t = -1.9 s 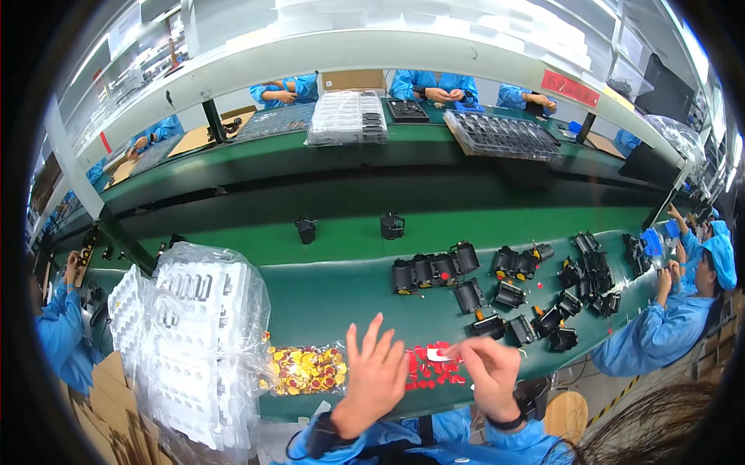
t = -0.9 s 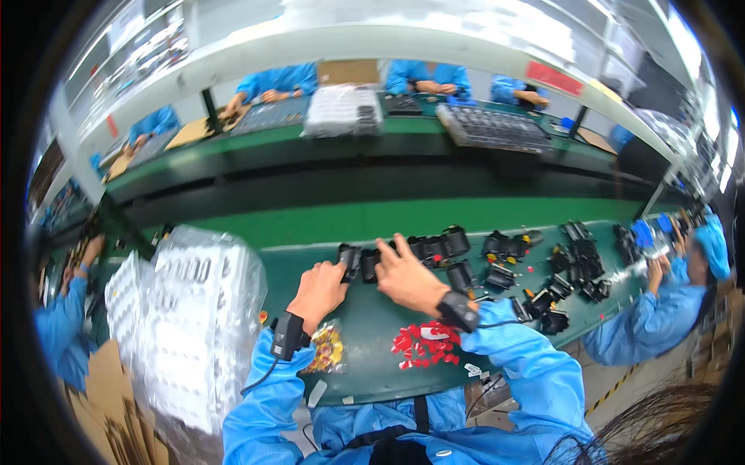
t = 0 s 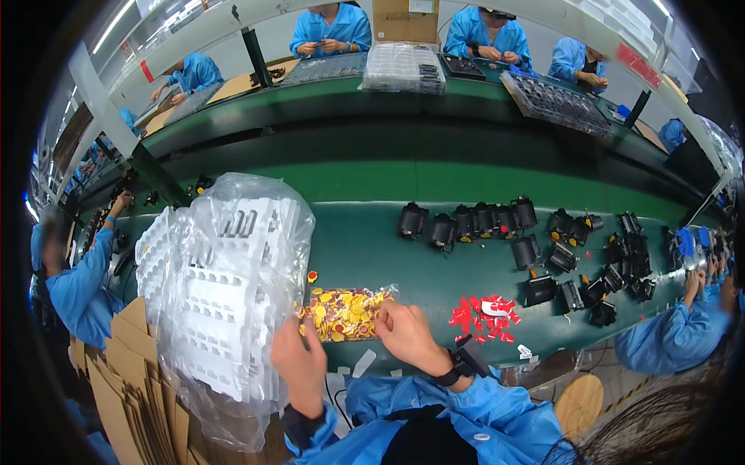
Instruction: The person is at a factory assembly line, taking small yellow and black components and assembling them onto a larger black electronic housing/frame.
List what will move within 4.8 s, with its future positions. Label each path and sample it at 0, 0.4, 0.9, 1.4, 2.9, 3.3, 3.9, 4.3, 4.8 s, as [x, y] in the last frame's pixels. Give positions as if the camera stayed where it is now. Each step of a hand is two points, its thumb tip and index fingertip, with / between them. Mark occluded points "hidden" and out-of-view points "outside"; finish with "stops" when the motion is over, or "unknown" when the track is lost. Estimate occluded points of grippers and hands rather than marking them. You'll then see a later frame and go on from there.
small clear plastic bag: [347, 314] [344, 306] [346, 280] [331, 272] [358, 439] [312, 420] [366, 441] [347, 440] [358, 431]
bunch of yellow round components: [345, 315] [343, 306] [345, 283] [336, 285] [346, 262] stops
left hand: [303, 324]/[280, 304] [349, 320]/[345, 311] [344, 236]/[340, 235] [303, 235]/[304, 233] [356, 445]/[353, 437] [311, 441]/[302, 435] [374, 445]/[371, 439] [341, 442]/[336, 438] [345, 430]/[338, 425]
right hand: [376, 318]/[385, 314] [366, 285]/[380, 272] [354, 274]/[367, 268] [315, 228]/[321, 233] [400, 417]/[395, 415] [392, 423]/[390, 422] [397, 408]/[398, 407] [402, 400]/[403, 400] [403, 401]/[404, 399]

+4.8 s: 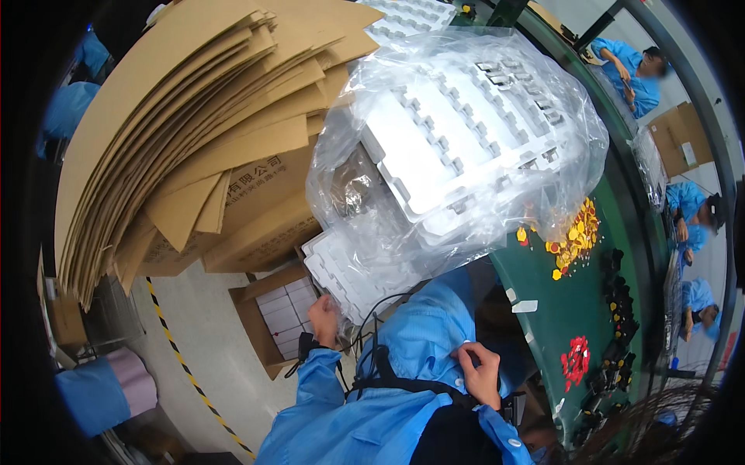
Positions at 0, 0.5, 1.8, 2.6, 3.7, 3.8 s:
yellow round wired component: [556, 274] [556, 274] [555, 273] [547, 353] [566, 406] [565, 406]
left hand: [331, 306]/[329, 296] [329, 274]/[338, 270] [551, 282]/[551, 274] [543, 356]/[539, 354] [553, 352]/[550, 343] [556, 354]/[552, 344]
right hand: [461, 353]/[460, 352] [462, 351]/[462, 349] [538, 351]/[540, 348] [561, 360]/[550, 361] [572, 407]/[561, 411] [570, 409]/[561, 411]

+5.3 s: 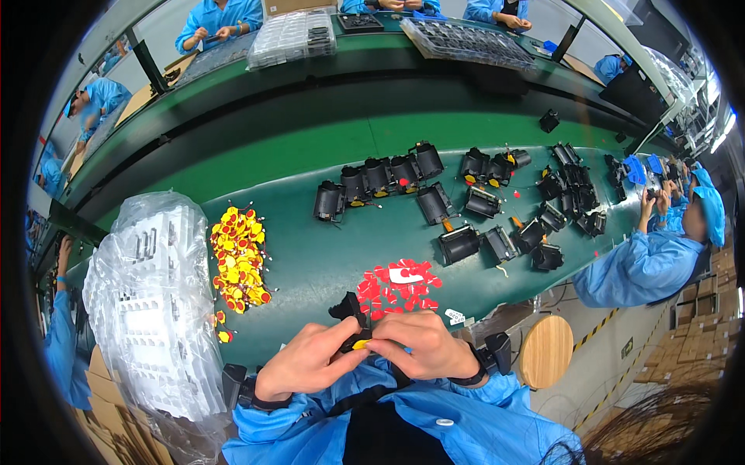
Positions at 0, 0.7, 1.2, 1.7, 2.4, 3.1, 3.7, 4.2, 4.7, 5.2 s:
black plastic housing: [350, 322] [300, 232] [285, 203] stops
yellow round wired component: [361, 344] [314, 273] [285, 221] stops
yellow round wired component: hidden hidden hidden hidden [325, 327] [338, 337] [350, 345] [353, 349] [442, 319] [429, 327]
left hand: [365, 357]/[354, 339] [308, 268]/[302, 258] [211, 300]/[214, 296] [234, 340]/[222, 327] [297, 330]/[298, 320] [320, 367]/[323, 352] [345, 356]/[351, 349] [351, 358]/[351, 357] [363, 278]/[353, 279] [320, 228]/[323, 214]
right hand: [372, 348]/[377, 340] [387, 329]/[397, 262] [434, 341]/[430, 324] [381, 362]/[371, 353] [319, 338]/[307, 316] [329, 340]/[335, 361] [354, 339]/[349, 348] [358, 340]/[358, 354] [452, 312]/[445, 325] [432, 312]/[435, 330]

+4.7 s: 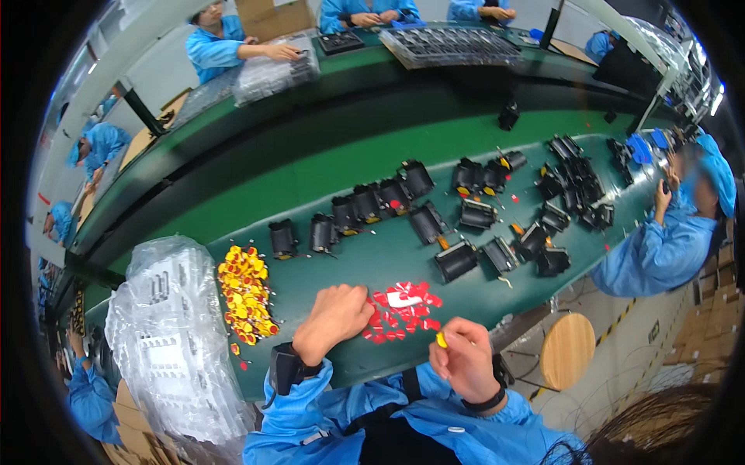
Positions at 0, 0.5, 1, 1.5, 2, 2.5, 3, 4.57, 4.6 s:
black plastic housing: [324, 234] [322, 235] [348, 341] [351, 348] [352, 346] [359, 379] [316, 249] [316, 236] [316, 236]
yellow round wired component: [441, 339] [432, 347] [373, 355] [363, 365] [361, 369] [359, 396] hidden [321, 253] [321, 253]
yellow round wired component: [305, 360] [305, 360] [305, 360] [305, 360] [305, 360] [305, 360] [305, 360] [388, 382] [390, 381]
left hand: [366, 303]/[357, 304] [320, 258]/[321, 245] [364, 358]/[357, 343] [369, 374]/[359, 359] [366, 378]/[359, 364] [360, 402]/[356, 389] [330, 277]/[323, 272] [385, 392]/[392, 384] [387, 392]/[394, 384]
right hand: [450, 333]/[445, 346] [434, 333]/[439, 349] [385, 357]/[383, 352] [369, 369]/[376, 364] [367, 372]/[380, 364] [364, 398]/[355, 345] [406, 356]/[421, 289] [400, 377]/[393, 386] [402, 377]/[394, 386]

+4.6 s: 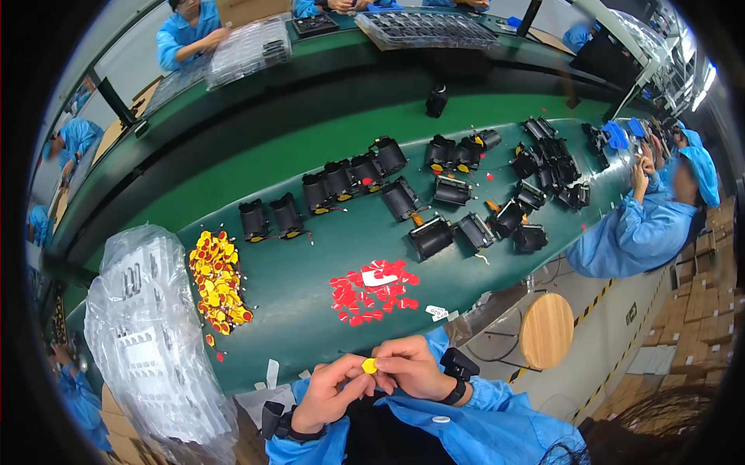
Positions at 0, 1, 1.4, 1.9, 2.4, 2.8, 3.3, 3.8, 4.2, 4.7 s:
black plastic housing: [436, 101] [436, 101] [436, 101] [436, 101] [410, 103] [449, 150] [351, 331] [325, 335] [357, 359] [297, 308]
yellow round wired component: [369, 365] [391, 355] [412, 354] [494, 309] [488, 307] [491, 295] [370, 346] [346, 354] hidden hidden
left hand: [367, 377]/[373, 368] [378, 366]/[381, 367] [395, 361]/[391, 361] [402, 303]/[388, 302] [412, 85]/[377, 87] [442, 158]/[427, 161] [373, 349]/[356, 338] [358, 361]/[347, 345] [356, 381]/[361, 365] [327, 329]/[311, 319]
right hand: [381, 360]/[374, 370] [397, 351]/[390, 366] [413, 348]/[404, 349] [493, 310]/[487, 314] [486, 311]/[478, 314] [488, 301]/[477, 299] [383, 343]/[384, 339] [366, 348]/[366, 340] [361, 378]/[347, 325] [351, 331]/[336, 321]

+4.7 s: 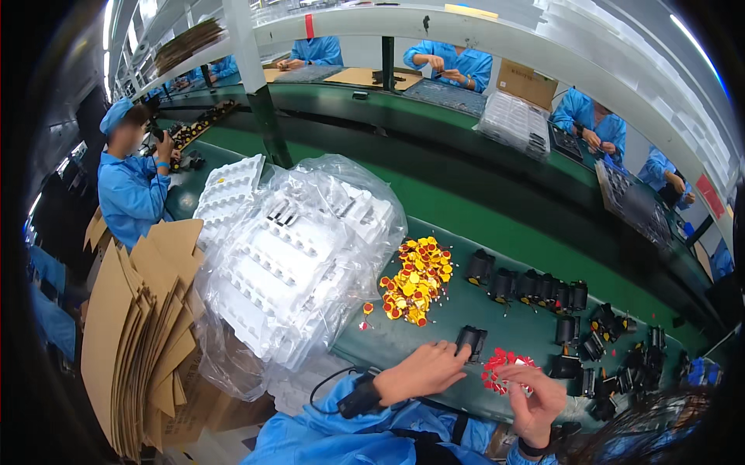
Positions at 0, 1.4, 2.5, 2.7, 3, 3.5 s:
black and silver printer mechanism: hidden hidden [471, 392] [473, 386] [471, 392] [476, 416]
left hand: [464, 371]/[459, 356] [294, 213]/[291, 209] [464, 397]/[478, 389] [468, 384]/[480, 359] [468, 392]/[484, 359] [462, 409]/[465, 406]
right hand: [514, 382]/[517, 370] [451, 401]/[440, 389] [462, 423]/[481, 362] [457, 408]/[486, 360] [457, 406]/[479, 369] [461, 427]/[486, 389]

